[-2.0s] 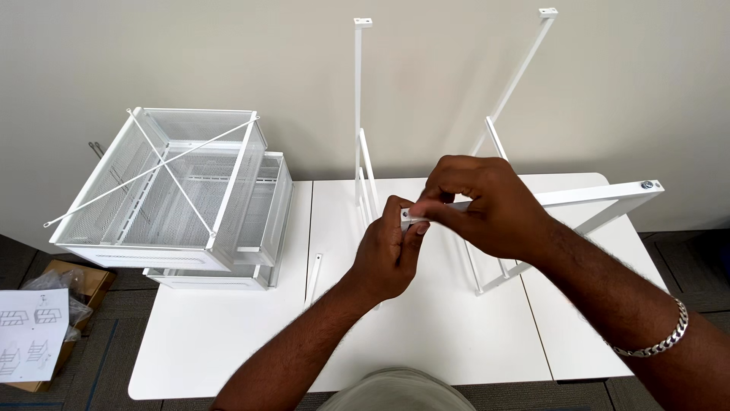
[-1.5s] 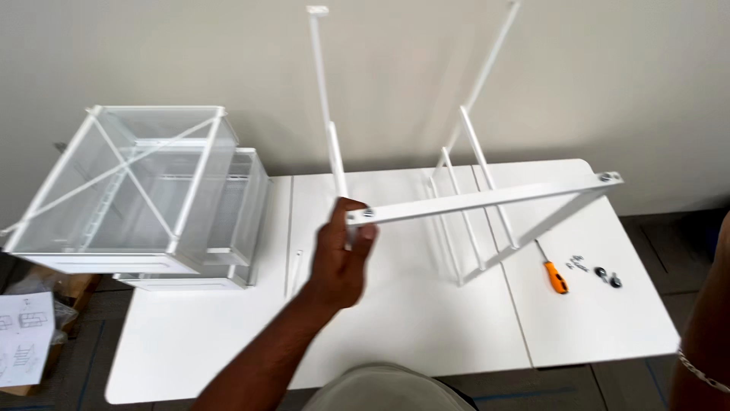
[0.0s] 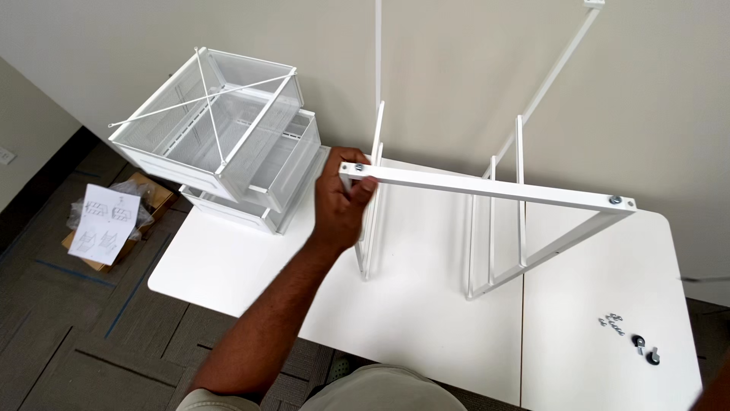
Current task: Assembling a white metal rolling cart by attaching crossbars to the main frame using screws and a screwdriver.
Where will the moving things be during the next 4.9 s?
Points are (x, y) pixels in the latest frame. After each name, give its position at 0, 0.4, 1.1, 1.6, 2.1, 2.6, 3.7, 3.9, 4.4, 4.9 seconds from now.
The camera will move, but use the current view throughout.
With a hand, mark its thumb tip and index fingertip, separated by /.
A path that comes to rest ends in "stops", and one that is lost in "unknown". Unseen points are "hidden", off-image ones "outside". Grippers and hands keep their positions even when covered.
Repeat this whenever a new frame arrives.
orange and black screwdriver: hidden (611, 59) (380, 50) (352, 67) (352, 78) (348, 76) (362, 102) (360, 101) (368, 103) (375, 107)
white metal cart frame: (485, 187) (456, 181) (467, 186) (429, 179) (420, 176) (456, 182) (465, 186) stops
left hand: (364, 169)/(362, 168) (376, 176)/(373, 162) (373, 177)/(356, 180) (377, 179)/(360, 180) (378, 178)/(361, 178) (376, 178)/(359, 179) stops

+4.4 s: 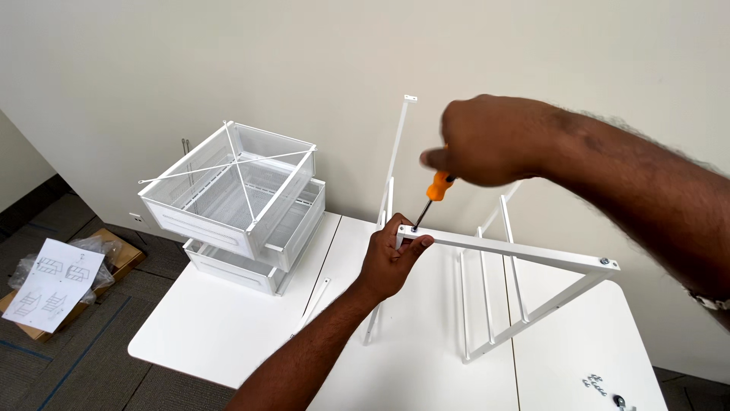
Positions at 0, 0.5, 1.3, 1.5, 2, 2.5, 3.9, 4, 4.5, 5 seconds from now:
orange and black screwdriver: (440, 184) (447, 188) (446, 182) (446, 179) (454, 181) (452, 187) (454, 188) (474, 168) (706, 210) (713, 219)
white metal cart frame: (504, 249) (502, 248) (505, 248) (507, 247) (501, 246) (506, 246) (508, 246) (507, 248) (476, 239) (478, 238)
left hand: (430, 241)/(414, 247) (427, 237)/(411, 244) (430, 239)/(414, 246) (430, 239)/(413, 246) (426, 237)/(409, 246) (430, 237)/(407, 244) (430, 235)/(409, 242) (429, 235)/(409, 242) (390, 209)/(387, 225) (395, 207)/(385, 226)
right hand: (434, 167)/(463, 168) (464, 183)/(470, 170) (462, 190)/(446, 176) (463, 185)/(438, 180) (466, 196)/(469, 180) (437, 168)/(495, 177) (449, 184)/(490, 187) (473, 181)/(489, 168) (724, 221)/(699, 212) outside/(704, 213)

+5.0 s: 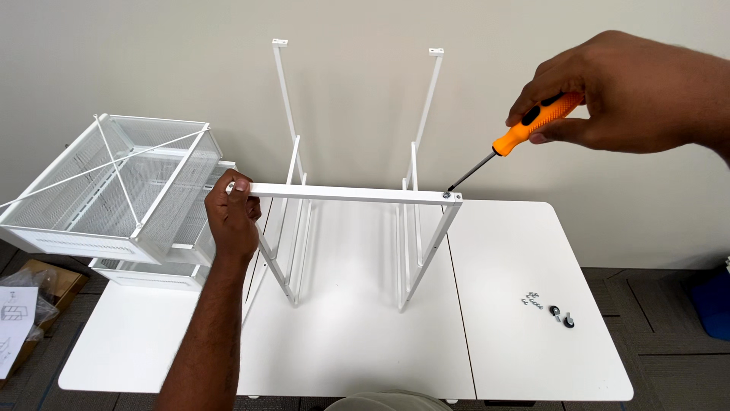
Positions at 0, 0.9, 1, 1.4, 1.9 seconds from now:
orange and black screwdriver: (522, 131) (504, 131) (492, 133) (470, 133) (486, 129)
left hand: (244, 180)/(244, 201) (245, 180)/(248, 199) (246, 179)/(251, 197) (241, 179)/(247, 175) (251, 175)/(267, 180)
right hand: (539, 137)/(516, 127) (519, 130)/(499, 126) (509, 133)/(486, 137) (488, 126)/(464, 141) (499, 137)/(503, 122)

